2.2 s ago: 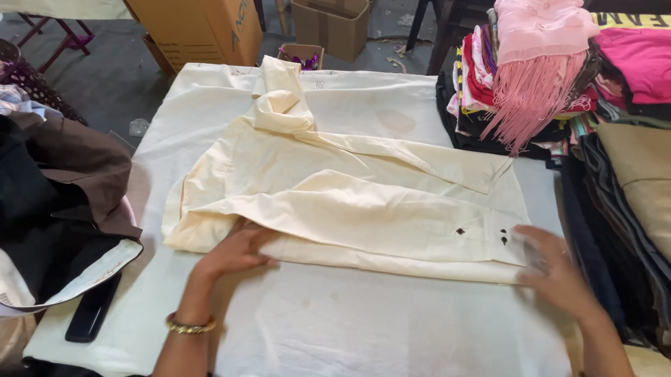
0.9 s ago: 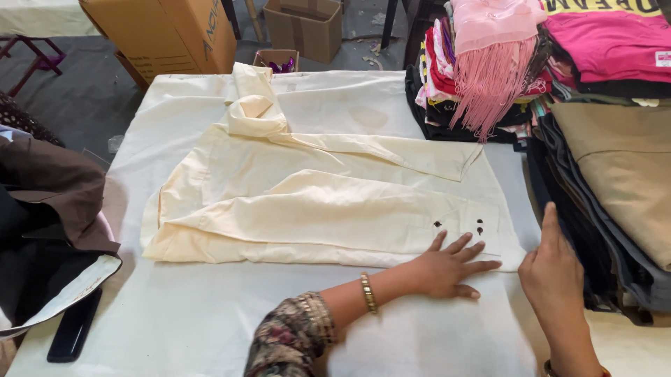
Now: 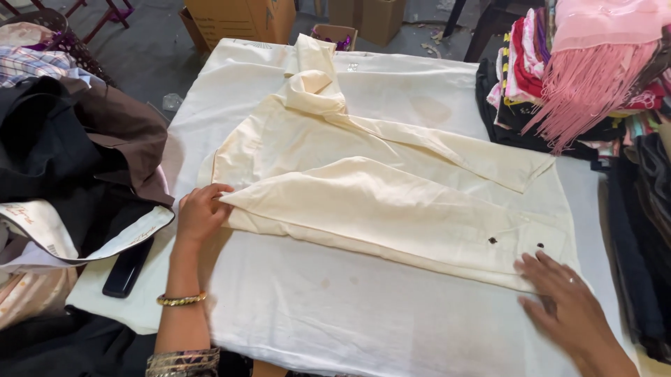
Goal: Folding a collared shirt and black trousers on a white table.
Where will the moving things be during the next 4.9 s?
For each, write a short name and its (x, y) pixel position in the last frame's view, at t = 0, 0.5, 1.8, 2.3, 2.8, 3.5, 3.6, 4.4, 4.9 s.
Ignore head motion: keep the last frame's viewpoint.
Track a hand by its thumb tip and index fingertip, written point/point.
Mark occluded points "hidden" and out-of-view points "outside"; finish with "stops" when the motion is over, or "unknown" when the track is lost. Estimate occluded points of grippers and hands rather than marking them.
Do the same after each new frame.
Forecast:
cream collared shirt: (372, 194) (376, 194) (373, 203) (374, 198) (386, 208) (386, 221) (385, 218) (385, 225) (380, 223)
left hand: (233, 205)/(230, 193) (221, 224)/(227, 201) (296, 120)/(289, 97) (278, 97)/(269, 94) (245, 175)/(242, 167) (253, 165)/(255, 149) (247, 158)/(248, 149) (354, 180)/(371, 168) (255, 169)/(277, 160)
right hand: (526, 291)/(523, 261) (578, 283)/(571, 263) (500, 187)/(511, 173) (533, 152)/(543, 135) (560, 223)/(555, 214) (521, 196)/(534, 182) (526, 188)/(537, 182) (458, 198)/(456, 170) (429, 232)/(429, 229)

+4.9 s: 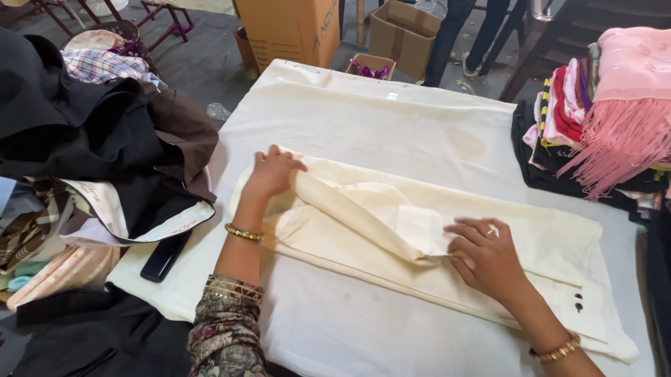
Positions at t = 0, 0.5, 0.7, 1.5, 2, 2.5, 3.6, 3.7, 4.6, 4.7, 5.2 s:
cream collared shirt: (404, 243) (404, 241) (405, 241) (412, 231) (413, 233) (405, 229) (407, 234) (406, 232) (404, 237) (409, 237) (420, 232)
left hand: (286, 177)/(307, 171) (278, 160)/(279, 160) (280, 169)/(286, 168) (275, 169)/(282, 171) (275, 169)/(280, 170) (290, 168)/(287, 169) (356, 209)/(389, 207) (353, 211)/(386, 206) (301, 166)/(290, 136) (301, 169)/(285, 135) (301, 156)/(288, 145)
right hand: (454, 256)/(454, 254) (406, 264)/(395, 225) (419, 283)/(398, 243) (584, 231)/(593, 227) (590, 250)/(606, 240) (546, 240)/(562, 215) (575, 275)/(559, 257) (572, 288)/(558, 263) (545, 240)/(567, 211) (551, 246)/(573, 223) (578, 236)/(594, 222)

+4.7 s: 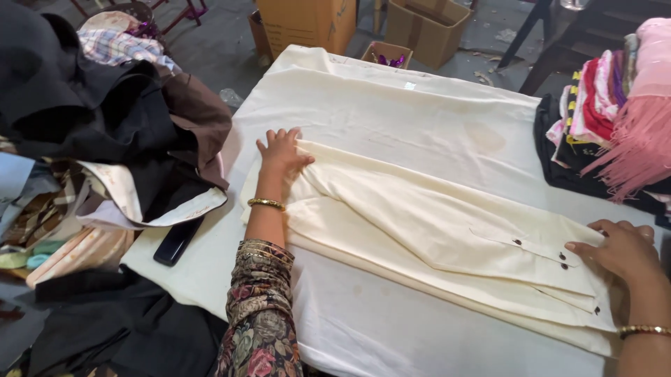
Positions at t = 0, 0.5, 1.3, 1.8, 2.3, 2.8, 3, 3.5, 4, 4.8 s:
cream collared shirt: (419, 232) (431, 228) (421, 225) (414, 221) (418, 220) (418, 219) (427, 223) (408, 220) (397, 217) (401, 219)
left hand: (312, 159)/(297, 125) (313, 147)/(299, 135) (381, 201)/(393, 176) (382, 202)/(403, 195) (379, 200)/(398, 193) (357, 216)/(362, 185) (353, 210)/(356, 184) (500, 267)/(516, 245) (551, 264)/(575, 249) (562, 272)/(564, 230)
right hand: (568, 248)/(592, 224) (597, 238)/(615, 224) (549, 247)/(567, 215) (570, 261)/(561, 248) (586, 262)/(577, 249) (589, 278)/(587, 273) (593, 291)/(580, 277) (610, 269)/(618, 251) (612, 279)/(622, 252) (561, 260)/(587, 226)

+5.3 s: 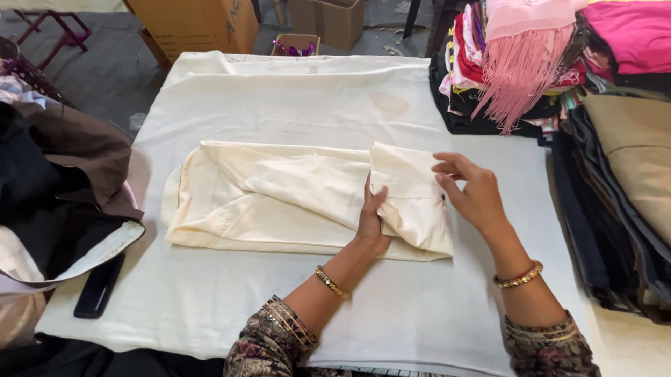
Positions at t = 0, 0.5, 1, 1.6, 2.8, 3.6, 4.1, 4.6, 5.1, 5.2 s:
cream collared shirt: (312, 199) (314, 198) (309, 201) (308, 201) (314, 205) (310, 198) (279, 200) (285, 206) (264, 214) (260, 214)
left hand: (377, 183)/(379, 171) (372, 193)/(359, 156) (362, 254)/(394, 225) (393, 253)/(400, 227) (384, 197)/(388, 175) (407, 181)/(401, 156) (243, 201)/(237, 188) (282, 212)/(269, 195) (236, 232)/(217, 197) (207, 227)/(185, 197)
right hand: (434, 180)/(432, 154) (402, 237)/(398, 195) (418, 254)/(408, 212) (424, 257)/(408, 227) (421, 213)/(433, 182) (413, 198)/(418, 164) (304, 181)/(294, 169) (306, 164)/(292, 165) (247, 150)/(248, 143) (226, 151)/(226, 145)

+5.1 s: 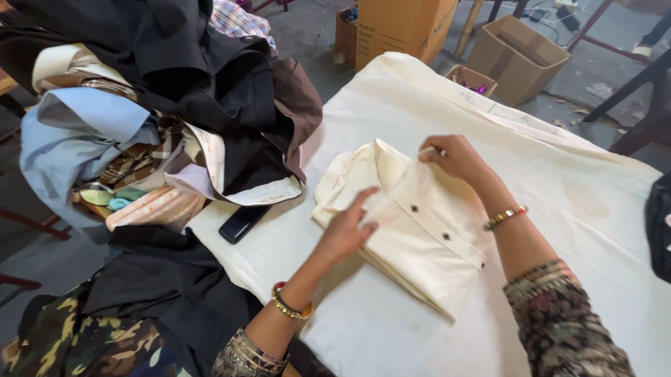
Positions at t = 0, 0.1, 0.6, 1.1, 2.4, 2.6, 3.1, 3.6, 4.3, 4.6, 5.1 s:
cream collared shirt: (404, 225) (399, 223) (399, 220) (413, 190) (533, 257) (524, 256) (517, 255) (533, 255) (545, 261) (531, 259) (515, 259)
left hand: (380, 230)/(378, 189) (357, 211)/(353, 175) (335, 205)/(325, 186) (345, 175)/(333, 151) (476, 195)/(486, 188) (499, 183)/(489, 168) (495, 181)/(496, 155) (481, 233)/(476, 205) (539, 231)/(562, 221) (615, 245)/(631, 254) (594, 246)/(625, 230)
right hand: (421, 158)/(423, 152) (400, 149)/(401, 144) (379, 150)/(383, 141) (451, 118)/(461, 109) (624, 284)/(628, 275) (602, 226)/(628, 218) (596, 224)/(610, 217) (594, 301)/(637, 276) (601, 308)/(624, 298) (607, 313)/(615, 309) (583, 325)/(599, 328)

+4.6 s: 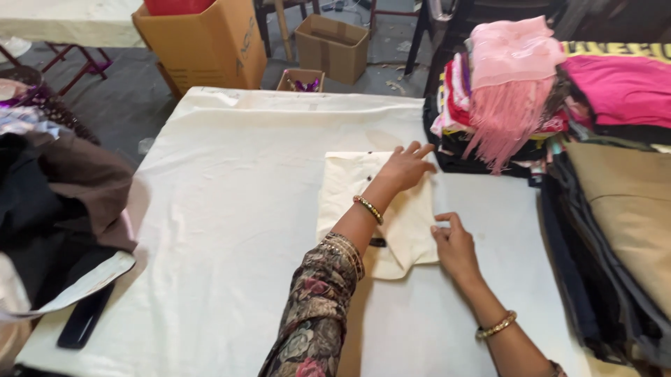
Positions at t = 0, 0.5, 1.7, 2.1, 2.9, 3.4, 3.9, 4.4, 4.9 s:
cream collared shirt: (377, 213) (370, 218) (383, 216) (381, 210) (379, 207) (379, 207) (380, 205) (381, 198) (375, 194)
left hand: (419, 173)/(432, 175) (416, 179)/(427, 157) (319, 166)/(320, 152) (326, 192)/(327, 176) (320, 179)/(326, 163) (324, 165)/(320, 153) (337, 155)/(328, 132) (352, 164)/(347, 145) (326, 203)/(324, 189)
right hand: (433, 228)/(438, 221) (425, 246)/(437, 241) (424, 169)/(428, 156) (427, 193)/(423, 177) (429, 184)/(430, 175) (431, 166)/(437, 158) (414, 155)/(422, 146) (410, 174)/(413, 157) (423, 210)/(430, 199)

